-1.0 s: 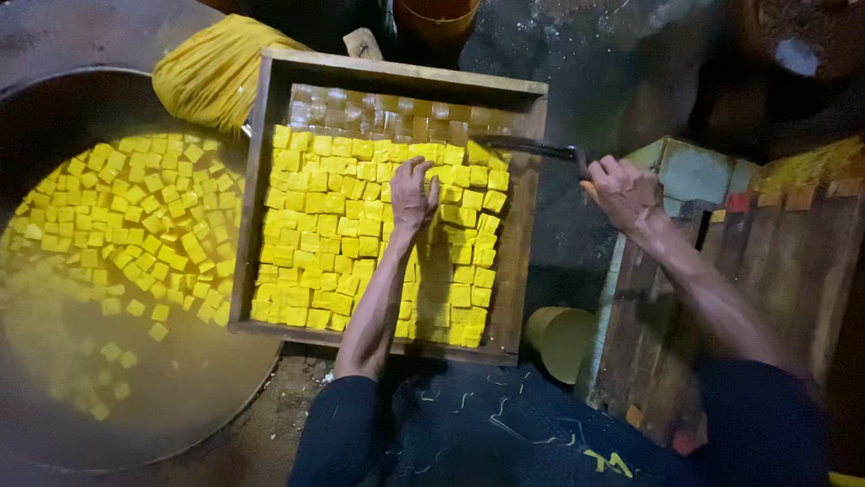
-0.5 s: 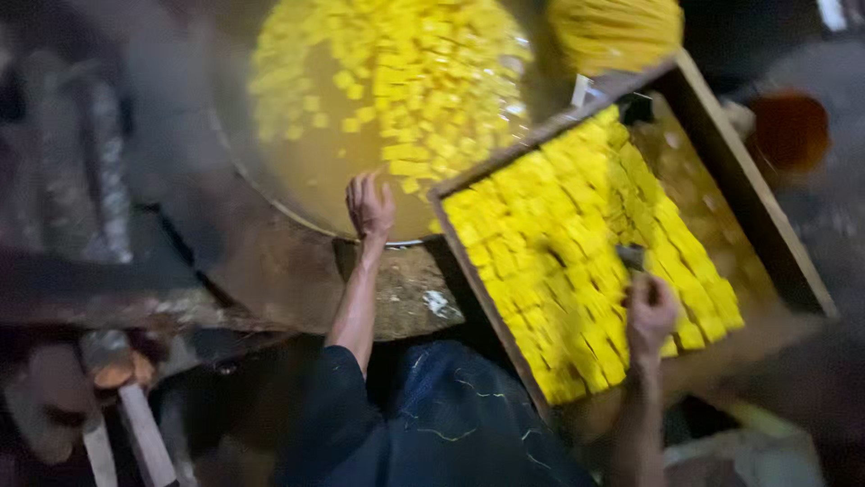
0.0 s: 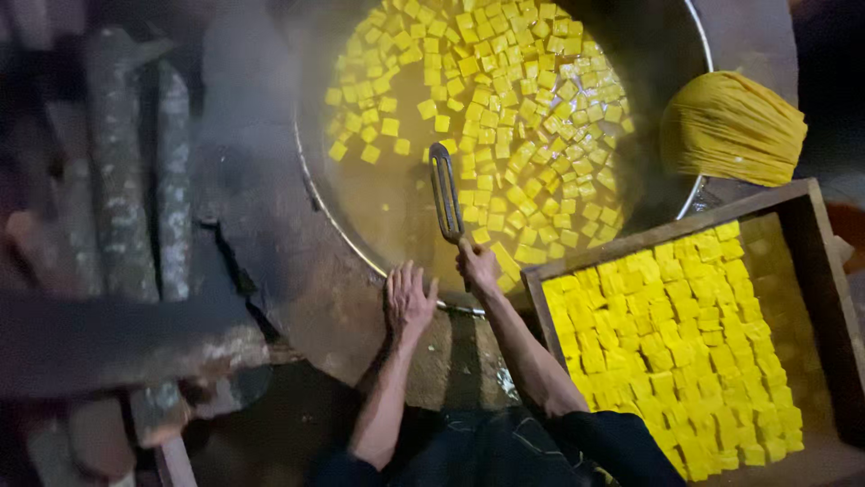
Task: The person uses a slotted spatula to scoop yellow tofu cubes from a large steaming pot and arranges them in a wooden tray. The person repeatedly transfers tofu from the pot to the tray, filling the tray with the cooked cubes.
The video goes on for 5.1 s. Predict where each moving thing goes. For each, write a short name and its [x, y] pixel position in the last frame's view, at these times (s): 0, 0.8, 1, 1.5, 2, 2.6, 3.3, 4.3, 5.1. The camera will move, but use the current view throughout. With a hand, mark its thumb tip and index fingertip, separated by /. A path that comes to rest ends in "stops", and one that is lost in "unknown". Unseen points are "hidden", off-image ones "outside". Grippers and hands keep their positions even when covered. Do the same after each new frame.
slotted metal spatula: [450, 210] [476, 111] [519, 88] [726, 293] [756, 303] [824, 255] [440, 194] [421, 144] [403, 95]
row of yellow tofu cubes: hidden [488, 91] [530, 56] [719, 252] [735, 253] stops
row of yellow tofu cubes: hidden hidden hidden hidden hidden hidden hidden [414, 128] [381, 73]
left hand: [435, 277]/[419, 265] [427, 297]/[416, 283] [426, 293]/[416, 281] [438, 262]/[432, 252] [678, 252]/[692, 238] [683, 244]/[691, 238] [403, 263]/[392, 248] [411, 272]/[397, 260] [406, 274]/[391, 264]
right hand: [458, 232]/[456, 251] [465, 125]/[464, 139] [503, 126]/[497, 135] [734, 352]/[730, 354] [742, 348]/[761, 355] [778, 319]/[760, 317] [454, 220]/[453, 240] [442, 177]/[447, 189] [424, 110]/[432, 122]

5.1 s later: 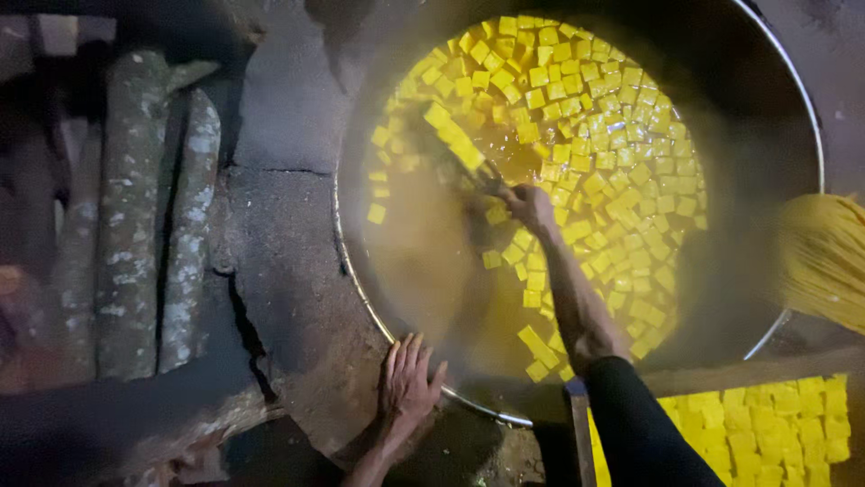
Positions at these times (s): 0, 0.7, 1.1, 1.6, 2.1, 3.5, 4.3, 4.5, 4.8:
slotted metal spatula: [473, 162] [776, 473] outside outside outside [505, 263] [447, 199] [528, 254] [712, 461]
row of yellow tofu cubes: [454, 137] [829, 486] outside outside stops
row of yellow tofu cubes: hidden hidden hidden hidden hidden [505, 243] [430, 162] [515, 205] [710, 415]
left hand: [442, 363]/[426, 343] [544, 386]/[547, 372] [776, 486]/[801, 479] outside [532, 374]/[542, 351] [475, 403]/[461, 384] [461, 394]/[448, 376] [449, 389]/[432, 366] [426, 381]/[420, 370]
right hand: [495, 184]/[499, 194] outside outside outside outside [523, 305]/[522, 311] [471, 244]/[472, 244] [553, 324]/[550, 312] outside

